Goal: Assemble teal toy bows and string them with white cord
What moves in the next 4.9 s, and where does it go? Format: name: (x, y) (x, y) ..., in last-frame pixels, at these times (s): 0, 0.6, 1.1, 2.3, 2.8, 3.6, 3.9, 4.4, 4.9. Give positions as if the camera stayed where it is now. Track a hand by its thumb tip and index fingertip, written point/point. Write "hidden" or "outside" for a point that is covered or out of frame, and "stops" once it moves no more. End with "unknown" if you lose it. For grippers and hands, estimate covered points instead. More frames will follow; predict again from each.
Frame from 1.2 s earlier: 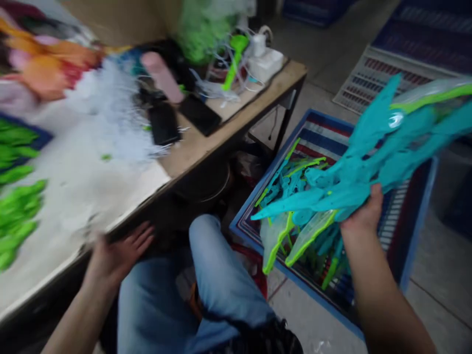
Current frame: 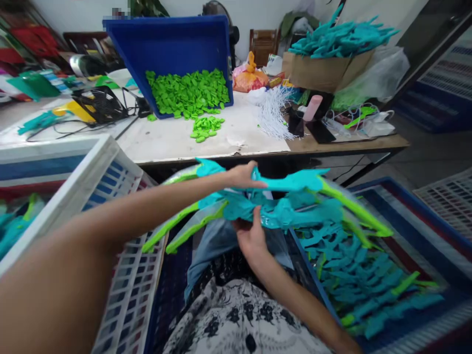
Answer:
teal toy bow with green tips: (254, 182) (238, 188) (236, 189) (246, 189) (247, 187) (247, 191) (245, 189) stops
teal toy bow with green tips: (247, 205) (235, 220) (236, 232) stops
teal toy bow with green tips: (277, 214) (244, 235) (256, 238) stops
small green plastic cap: hidden hidden hidden (241, 148) (260, 198) (248, 186) stops
left hand: (268, 187)/(257, 165) (244, 188)/(235, 176) (247, 196)/(234, 176) (245, 192)/(243, 178) (245, 187)/(247, 185) (249, 179)/(250, 184) (247, 179)/(249, 184) (250, 180)/(249, 186) (250, 187)/(247, 176)
right hand: (257, 205)/(247, 201) (232, 239)/(228, 215) (220, 147)/(218, 148) (242, 148)/(240, 146) (260, 202)/(258, 199) (249, 187)/(247, 186) (248, 190)/(246, 186) (246, 190)/(249, 180) (247, 176)/(243, 170)

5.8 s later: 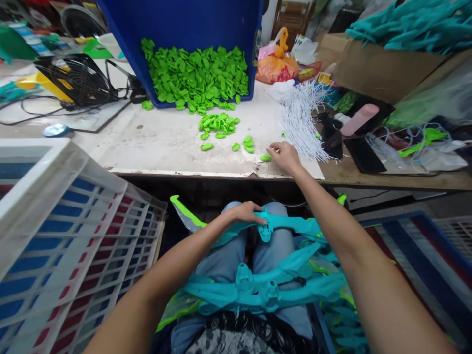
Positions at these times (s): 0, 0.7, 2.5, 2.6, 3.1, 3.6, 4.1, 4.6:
teal toy bow with green tips: (265, 223) (264, 222) (254, 219) (253, 219) stops
small green plastic cap: (265, 157) (266, 223) hidden hidden hidden hidden hidden hidden
white cord: hidden hidden (315, 156) (318, 160) (344, 199) (339, 212) (336, 210) (333, 210)
left hand: (267, 225)/(263, 220) (271, 206)/(257, 219) (250, 234)/(255, 204) (249, 234)/(254, 204) (302, 236)/(300, 230) (319, 237)/(323, 239) (354, 256)/(348, 261) (352, 254)/(353, 260)
right hand: (268, 151)/(269, 149) (271, 231)/(264, 226) (318, 156)/(317, 155) (324, 161)/(322, 160) (370, 245)/(369, 245) (368, 256)/(360, 255) (366, 259)/(357, 254) (367, 260)/(360, 256)

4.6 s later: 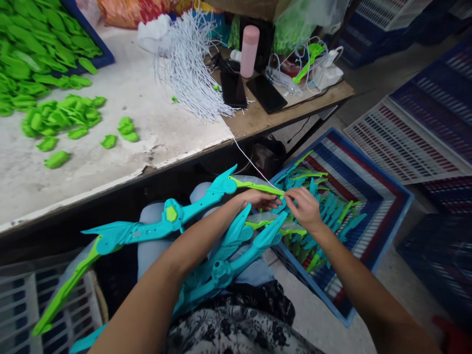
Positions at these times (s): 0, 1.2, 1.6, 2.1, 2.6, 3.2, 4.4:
teal toy bow with green tips: (172, 217) (174, 217) (178, 215) (175, 220) (179, 214) (192, 210) (191, 214)
white cord: (254, 165) (257, 160) (209, 196) (153, 318) (90, 344) (138, 266) (147, 266)
left hand: (279, 198)/(281, 202) (271, 198)/(266, 201) (99, 212)/(104, 218) (50, 309)/(70, 276) outside/(59, 306) outside outside
right hand: (288, 198)/(283, 197) (279, 196)/(280, 182) (280, 192)/(286, 171) (255, 182)/(256, 171) (159, 237)/(150, 233) (166, 234)/(161, 222) (168, 234)/(161, 223)

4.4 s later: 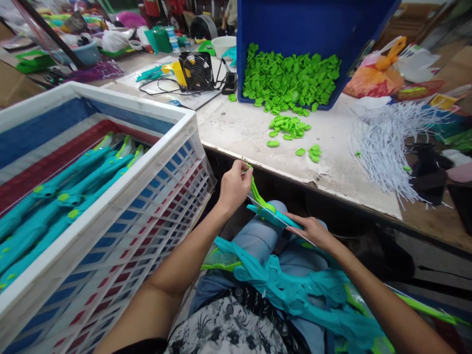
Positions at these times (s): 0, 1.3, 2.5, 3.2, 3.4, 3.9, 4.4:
teal toy bow with green tips: (304, 230) (293, 244) (304, 243) (304, 247) (305, 249) stops
white cord: (317, 246) (283, 260) (312, 291) (316, 295) (317, 295) (323, 300) (328, 305)
left hand: (251, 170)/(250, 170) (231, 192)/(233, 187) (223, 182)/(222, 183) (227, 189)/(223, 192) (223, 192)/(223, 193) (231, 196)/(231, 200) (226, 202)/(231, 202)
right hand: (288, 228)/(282, 215) (230, 191)/(232, 190) (230, 191)/(229, 192) (227, 192)/(223, 183) (226, 193)/(221, 192) (234, 195)/(231, 198) (240, 199)/(238, 201)

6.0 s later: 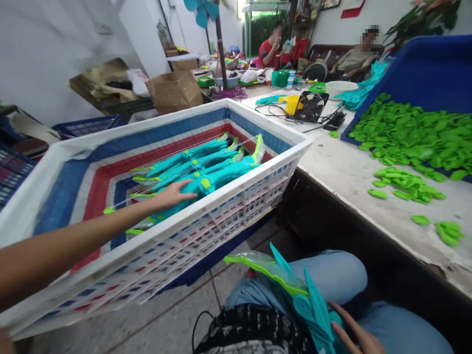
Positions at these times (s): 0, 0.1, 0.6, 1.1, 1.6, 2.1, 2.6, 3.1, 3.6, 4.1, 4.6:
teal toy bow with green tips: (324, 320) (326, 324) (349, 343) (352, 346) (417, 326) (422, 313) (422, 313) (422, 313) (383, 295) (379, 297) (374, 293)
teal toy bow with green tips: (321, 339) (322, 345) outside outside (343, 336) (343, 337) outside stops
small green plastic cap: hidden hidden hidden hidden (388, 184) (408, 203) (454, 339) (431, 338) (385, 295) (385, 300) (372, 297)
right hand: (333, 324)/(324, 303) (332, 335)/(326, 302) outside/(335, 329) outside/(338, 344) (384, 339)/(376, 291) (348, 342)/(353, 346) (461, 351)/(445, 322) (426, 346)/(431, 329) (383, 302)/(378, 285) (383, 305)/(382, 298) (370, 298)/(381, 279)

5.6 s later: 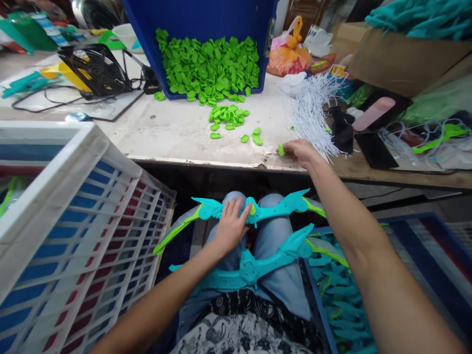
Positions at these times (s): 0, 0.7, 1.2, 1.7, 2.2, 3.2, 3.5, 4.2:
teal toy bow with green tips: (251, 211) (265, 212) (268, 212) (267, 213) (266, 212) (262, 214) stops
teal toy bow with green tips: (249, 268) (249, 268) (249, 268) (249, 268) (249, 268) (267, 260) (266, 265) (265, 265)
small green plastic cap: (252, 208) hidden hidden hidden hidden (262, 211) stops
small green plastic cap: (281, 149) (286, 158) (276, 199) (269, 215) hidden hidden hidden hidden
small green plastic cap: hidden hidden hidden hidden hidden (281, 164) (268, 256) (264, 259)
left hand: (244, 227)/(249, 208) (269, 205)/(260, 209) (275, 204)/(262, 210) (273, 211)/(262, 211) (269, 216)/(265, 209) (268, 247)/(265, 237) (268, 232)/(260, 248) (270, 254)/(267, 247)
right hand: (280, 147)/(282, 148) (290, 159)/(283, 154) (277, 201)/(274, 192) (268, 217)/(270, 205) (271, 201)/(270, 194) (279, 170)/(278, 168) (272, 262)/(263, 254) (263, 261)/(264, 232)

